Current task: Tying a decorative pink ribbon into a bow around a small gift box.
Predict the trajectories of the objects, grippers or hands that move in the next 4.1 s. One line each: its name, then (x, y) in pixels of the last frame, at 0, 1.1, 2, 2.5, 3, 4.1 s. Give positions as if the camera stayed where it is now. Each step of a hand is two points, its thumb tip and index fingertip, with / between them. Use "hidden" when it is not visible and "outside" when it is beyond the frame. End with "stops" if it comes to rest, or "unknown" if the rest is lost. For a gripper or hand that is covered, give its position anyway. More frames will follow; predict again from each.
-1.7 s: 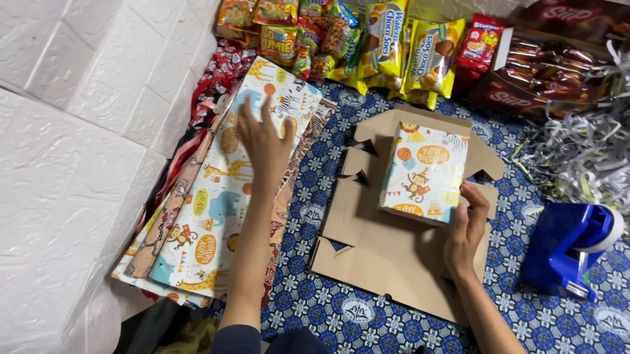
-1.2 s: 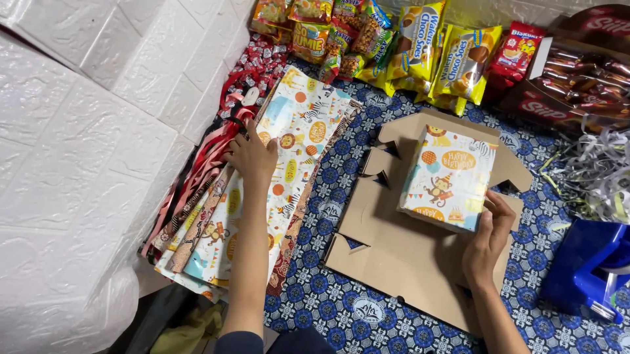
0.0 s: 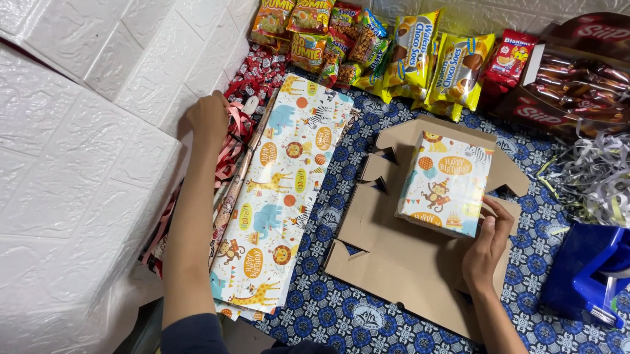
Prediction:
small gift box wrapped in birthday paper: (445, 184) (445, 184) (445, 184) (446, 184) (446, 192) (459, 191)
pink ribbon: hidden (188, 44) (491, 146) (464, 138) (472, 145) (501, 204)
left hand: (212, 112)/(226, 110) outside (398, 129)/(417, 130) (413, 144)/(423, 139) (421, 150)/(430, 153) (431, 174)/(396, 198)
right hand: (492, 219)/(487, 202) (503, 218)/(502, 201) (605, 186)/(605, 170) (494, 162)/(489, 160) (504, 177)/(494, 174) (515, 198)/(506, 212)

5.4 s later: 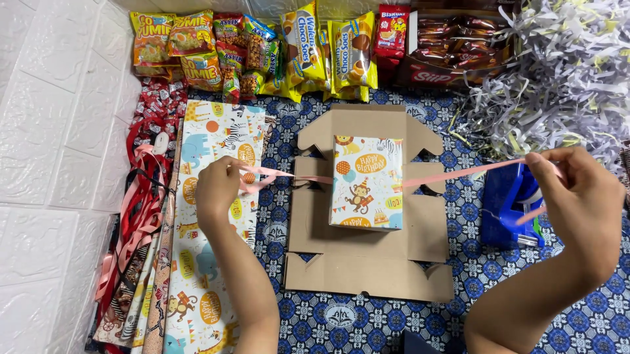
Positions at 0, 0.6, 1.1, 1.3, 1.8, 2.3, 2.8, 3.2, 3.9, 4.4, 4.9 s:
pink ribbon: (406, 184) (403, 187) (404, 188) (407, 182) (407, 113) (383, 111) (385, 110) (387, 114) (380, 121) (381, 133) (372, 130)
left hand: (231, 169)/(247, 167) (222, 185)/(246, 198) (227, 141)/(216, 119) (261, 112)/(220, 68) (342, 100)/(352, 85) (400, 125)/(394, 115) (392, 117)/(390, 124) (394, 123)/(391, 131) (355, 105)/(369, 105) (375, 117)/(382, 115) (360, 103)/(367, 98)
right hand: (534, 155)/(537, 167) (588, 161)/(573, 151) (581, 155)/(556, 159) (533, 126)/(538, 124) (416, 114)/(408, 113) (389, 109)/(388, 99) (382, 113)/(381, 110) (391, 116)/(388, 115) (407, 108)/(400, 93) (398, 115)/(389, 99) (399, 119)/(385, 100)

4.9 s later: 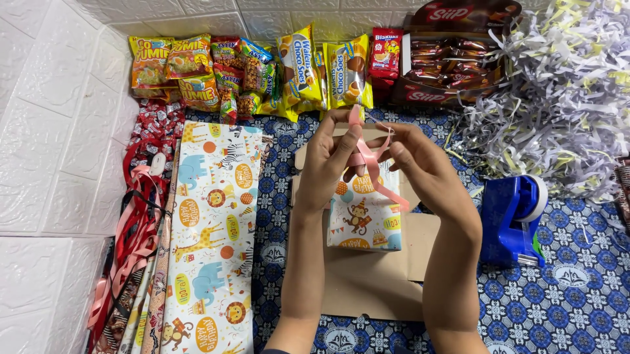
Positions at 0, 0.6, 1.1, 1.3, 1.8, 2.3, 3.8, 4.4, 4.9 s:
pink ribbon: (367, 155) (371, 152) (361, 152) (363, 148) (370, 153) (368, 136) (365, 140) (371, 140) (362, 151)
left hand: (355, 130)/(361, 124) (351, 127)/(359, 122) (344, 123)/(352, 122) (351, 127)/(357, 124) (368, 137)/(375, 136) (343, 126)/(351, 127) (342, 123)/(351, 117) stops
right hand: (394, 145)/(379, 124) (389, 142)/(387, 128) (367, 174)/(365, 168) (373, 163)/(366, 160) (371, 162)/(377, 138) (392, 140)/(385, 142) (379, 156)/(395, 150) (396, 137)/(394, 128) (366, 160)/(369, 149)

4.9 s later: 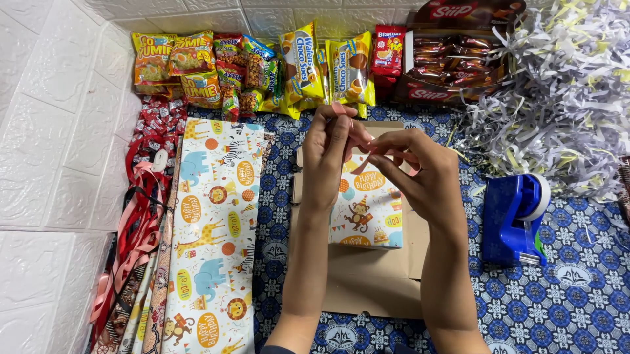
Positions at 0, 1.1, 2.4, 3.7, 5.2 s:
pink ribbon: (364, 148) (396, 142) (367, 195) (369, 202) (372, 201)
left hand: (342, 119)/(353, 115) (362, 146)/(370, 143) (344, 206)/(340, 183) (354, 201)/(348, 205) (356, 204)/(352, 206)
right hand: (368, 157)/(371, 146) (453, 124)/(433, 118) (395, 200)/(395, 183) (390, 200)/(397, 202) (392, 197)/(393, 205)

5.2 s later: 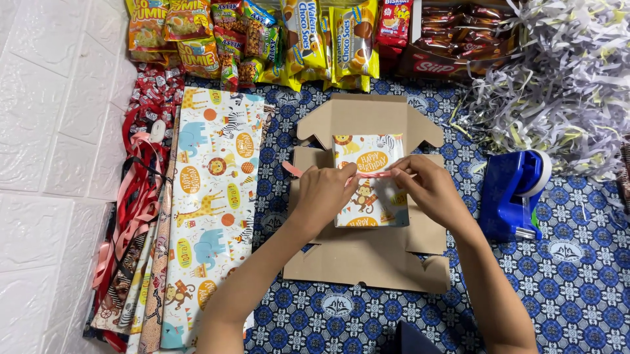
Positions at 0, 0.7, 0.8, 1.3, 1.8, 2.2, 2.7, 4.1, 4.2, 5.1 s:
left hand: (356, 177)/(352, 179) (357, 168)/(348, 178) (363, 166)/(347, 176) (354, 155)/(359, 164) (361, 166)/(375, 161) (361, 170)/(378, 161) (366, 166)/(367, 165) (370, 164)/(365, 163) (372, 168)/(369, 165) (366, 168)/(365, 165)
right hand: (393, 170)/(393, 178) (370, 184)/(367, 183) (372, 182)/(367, 182) (385, 175)/(373, 169) (384, 174)/(371, 166) (379, 175)/(373, 172) (375, 171)/(373, 163) (371, 179)/(372, 168) (371, 175)/(375, 167) (378, 167)/(378, 169)

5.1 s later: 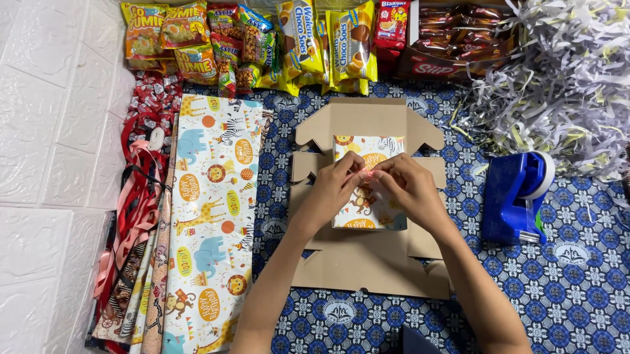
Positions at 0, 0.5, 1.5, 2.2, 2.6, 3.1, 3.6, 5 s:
small gift box wrapped in birthday paper: (369, 183) (369, 183) (369, 183) (369, 183) (369, 183) (366, 171) (366, 163) (367, 193)
left hand: (364, 174)/(364, 171) (355, 170)/(351, 169) (348, 184)/(354, 179) (305, 175)/(328, 177) (327, 166)/(322, 155) (341, 172)/(328, 140) (337, 180)/(320, 151) (359, 189)/(343, 195)
right hand: (376, 173)/(376, 174) (397, 162)/(396, 169) (383, 187)/(383, 183) (394, 176)/(391, 173) (401, 164)/(408, 161) (397, 166)/(400, 149) (390, 184)/(409, 128) (375, 177)/(384, 167)

